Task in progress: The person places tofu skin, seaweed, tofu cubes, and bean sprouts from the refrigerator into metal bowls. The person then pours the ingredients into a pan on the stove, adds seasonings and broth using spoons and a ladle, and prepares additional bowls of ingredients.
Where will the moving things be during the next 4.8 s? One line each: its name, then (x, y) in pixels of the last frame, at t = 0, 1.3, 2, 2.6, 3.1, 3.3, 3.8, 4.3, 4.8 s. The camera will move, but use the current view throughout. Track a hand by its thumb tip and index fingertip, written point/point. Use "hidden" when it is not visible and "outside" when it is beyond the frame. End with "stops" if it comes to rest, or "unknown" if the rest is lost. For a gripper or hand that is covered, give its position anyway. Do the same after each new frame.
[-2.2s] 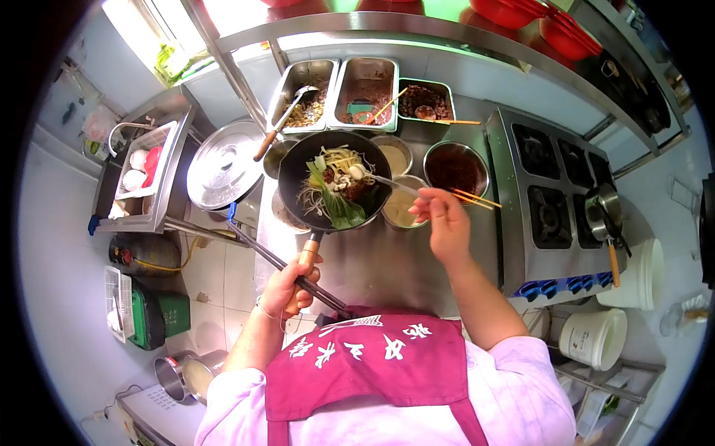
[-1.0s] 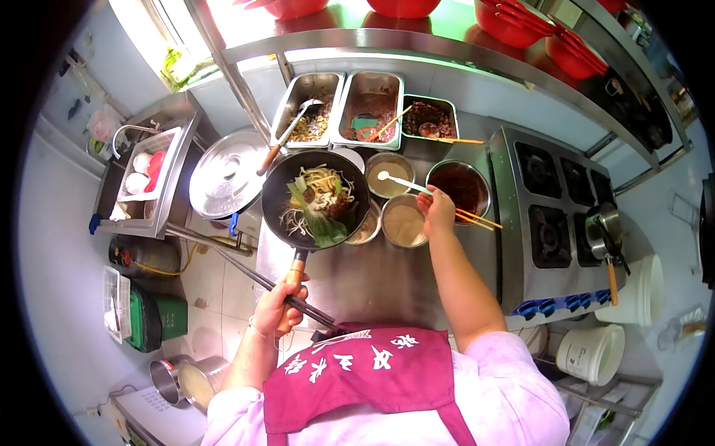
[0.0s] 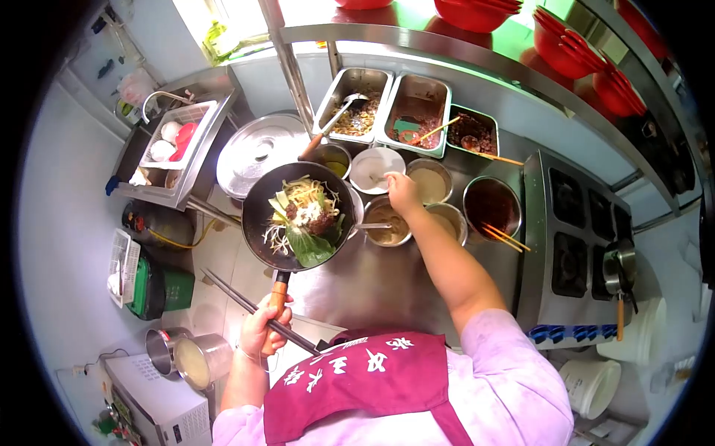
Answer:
black pan with wooden handle: (298, 216) (345, 206) (430, 205) (439, 202) (447, 201) (450, 201) (459, 196) (443, 202) (290, 203)
long black chopsticks: (263, 313) (292, 294) (364, 280) (382, 274) (388, 269) (390, 267) (399, 260) (379, 276) (251, 302)
small metal seasoning spoon: (381, 177) (424, 193) (433, 230) (438, 254) stops
orange wooden chopsticks: (505, 237) (505, 237) (509, 233) (502, 215) (505, 221) (507, 223) (533, 218) (527, 223) (507, 234)
left hand: (274, 306)/(290, 299) (307, 288)/(322, 285) (380, 273)/(389, 274) (396, 270)/(405, 270) unknown
right hand: (390, 176)/(387, 174) (455, 230)/(453, 219) (518, 231)/(518, 230) (511, 207)/(504, 211) (522, 216)/(512, 218) (530, 224)/(520, 224) (560, 229)/(548, 226) (550, 229)/(540, 227) (525, 245)/(533, 241)

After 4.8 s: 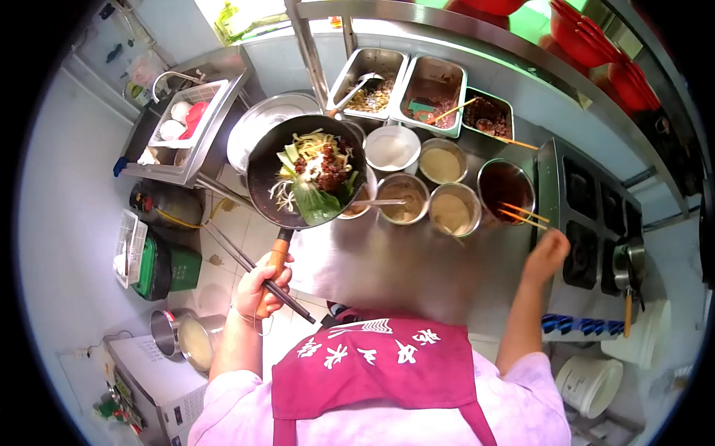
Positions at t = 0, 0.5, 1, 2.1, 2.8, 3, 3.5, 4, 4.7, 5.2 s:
black pan with wooden handle: (306, 172) (239, 207) (252, 206) (203, 187) (150, 168) (151, 162) (156, 137) (167, 127) (171, 137) (172, 162)
long black chopsticks: (260, 273) (208, 271) (217, 264) (185, 260) (132, 219) (133, 211) (137, 184) (144, 172) (149, 183) (151, 206)
long metal sauce spoon: (378, 202) (343, 205) (333, 207) (372, 210) (360, 206) stops
large round steel pot lid: (268, 125) (268, 125) (268, 125) (268, 125) (265, 131) (256, 125) (242, 71) (269, 71) (283, 71) (283, 71)
steel ladle with blue handle: (272, 181) (272, 181) (272, 181) (272, 181) (272, 181) (272, 181) (272, 181) (272, 181) (262, 153) (260, 149)
left hand: (272, 266)/(291, 259) (218, 268)/(230, 267) (228, 262)/(239, 263) (191, 250)/(203, 249) (136, 216)/(144, 213) (136, 208)/(144, 207) (141, 182)/(149, 179) (149, 169)/(158, 166) (154, 181)/(162, 180) (157, 207)/(164, 205)
right hand: (540, 228)/(547, 225) (356, 203)/(354, 202) (341, 219)/(340, 214) (377, 220)/(376, 216) (247, 174)/(249, 171) (239, 162)/(239, 157) (225, 59)/(226, 57) (260, 51)/(264, 52) (263, 176)/(264, 183) (264, 174)/(269, 173)

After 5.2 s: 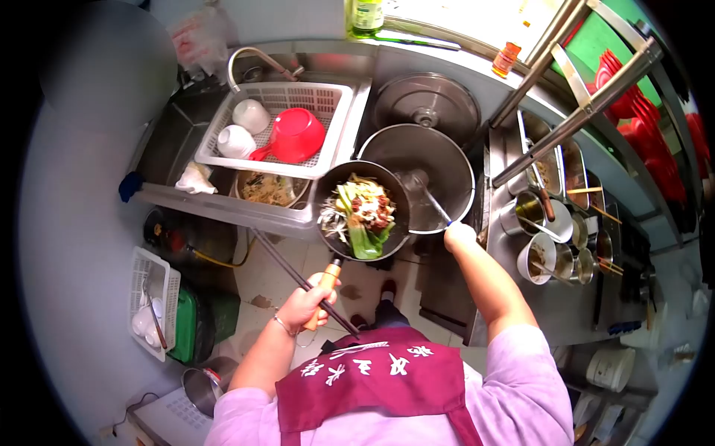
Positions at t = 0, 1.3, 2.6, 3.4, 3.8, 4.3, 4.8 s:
black pan with wooden handle: (362, 211) (408, 210) (422, 199) (422, 199) (423, 197) (422, 207) (415, 270)
long black chopsticks: (306, 284) (389, 275) (402, 270) (399, 270) (399, 267) (399, 287) (412, 376)
steel ladle with blue handle: (435, 204) (518, 215) (549, 251) (541, 245) (537, 239) (526, 217) (452, 220)
left hand: (330, 288)/(338, 283) (407, 273)/(409, 274) (424, 265)/(425, 266) (423, 268)/(424, 268) (421, 266)/(422, 266) (421, 285)/(424, 283) (430, 369)/(431, 354)
right hand: (453, 237)/(454, 236) (553, 275)/(554, 279) (586, 339)/(584, 329) (583, 340)/(592, 322) (585, 337)/(593, 318) (559, 288)/(556, 291) (457, 241)/(455, 250)

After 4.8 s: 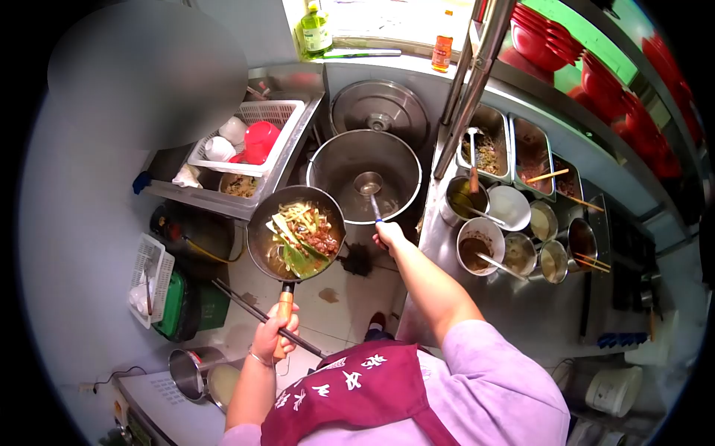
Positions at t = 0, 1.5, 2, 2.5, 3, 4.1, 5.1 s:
black pan with wooden handle: (296, 233) (635, 291) (634, 281) stops
long black chopsticks: (269, 319) (637, 346) (639, 323) (640, 321) (625, 367) (658, 382) (655, 324)
steel ladle with blue handle: (374, 205) (430, 248) stops
left hand: (285, 317)/(296, 308) (643, 340)/(640, 341) (644, 326)/(641, 327) (646, 324)/(642, 323) (631, 361)/(630, 354) (658, 373)/(658, 367) (620, 365)/(618, 367)
right hand: (377, 224)/(375, 234) (613, 398)/(609, 396) (625, 358)/(624, 356) (620, 346)/(619, 346) (615, 347)/(618, 342) (665, 389)/(661, 387) (654, 323)/(656, 319)

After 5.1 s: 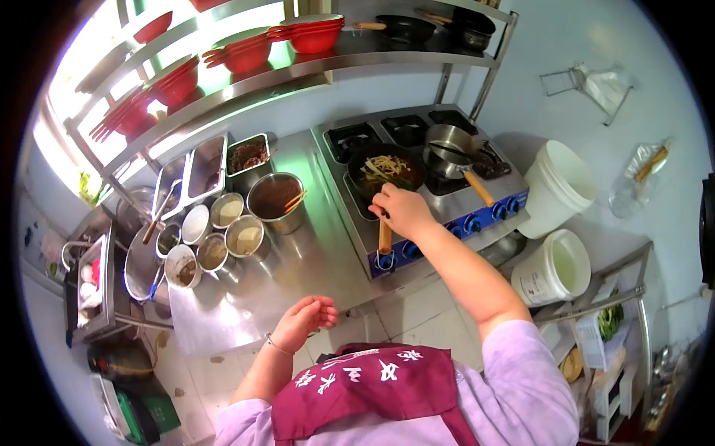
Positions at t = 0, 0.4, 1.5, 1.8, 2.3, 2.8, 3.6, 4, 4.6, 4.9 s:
small steel bowl: hidden hidden (664, 369) (664, 369) (669, 362) (608, 413) (622, 408) (624, 410) (619, 414) (615, 416)
left hand: (316, 303)/(331, 304) (315, 368)/(332, 361) (613, 434)/(614, 433) (670, 362)/(668, 355) (667, 352)/(666, 348) (605, 415)/(606, 409) (620, 407)/(618, 405) (622, 410)/(621, 407) (617, 414)/(616, 408) (613, 416)/(613, 408)
right hand: (375, 210)/(380, 202) (418, 265)/(423, 246) outside outside (605, 443)/(605, 442) (633, 384)/(633, 384) (645, 393)/(643, 392) (628, 411)/(628, 408) (628, 416)/(629, 411) (620, 419)/(621, 416)

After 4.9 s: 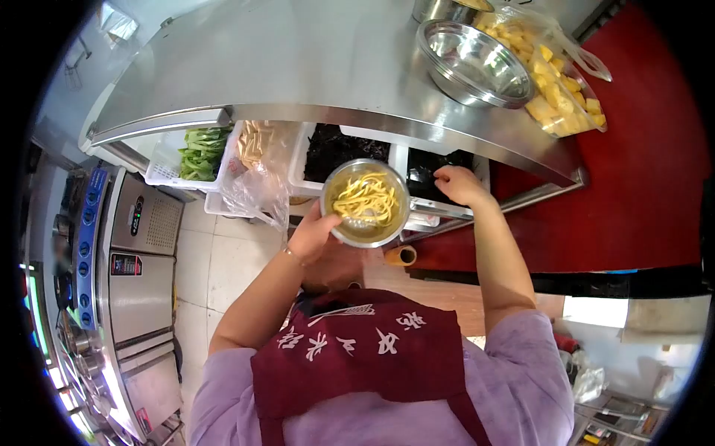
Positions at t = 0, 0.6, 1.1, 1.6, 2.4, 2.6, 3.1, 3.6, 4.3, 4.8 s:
small steel bowl: (364, 203) (374, 238) (391, 240) (410, 241) (419, 237) (417, 236) (408, 240) (405, 236) (343, 243) (332, 236)
handful of yellow tofu skin strips: (364, 200) (376, 235) (391, 238) (410, 241) (420, 235) (412, 234) (405, 231) (402, 224) (334, 235) (326, 227)
handful of green seaweed strips: hidden (444, 174) (450, 181) (477, 171) (481, 194) (444, 227) (414, 243) (407, 243) (346, 250) (333, 244)
handful of black fungus strips: hidden hidden hidden hidden hidden hidden hidden hidden (356, 161) (365, 148)
left hand: (340, 216)/(340, 196) (347, 246)/(351, 228) (365, 248)/(370, 226) (393, 245)/(397, 228) (402, 236)/(400, 225) (398, 237)/(400, 225) (388, 243)/(393, 228) (389, 240)/(394, 228) (320, 258)/(322, 238) (309, 250)/(312, 238)
right hand: (433, 180)/(436, 171) (452, 176)/(449, 168) (448, 186)/(452, 174) (482, 161)/(484, 158) (487, 199)/(486, 186) (449, 236)/(448, 218) (428, 212)/(425, 214) (426, 244)/(422, 231) (360, 182)/(356, 163) (365, 158)/(361, 151)

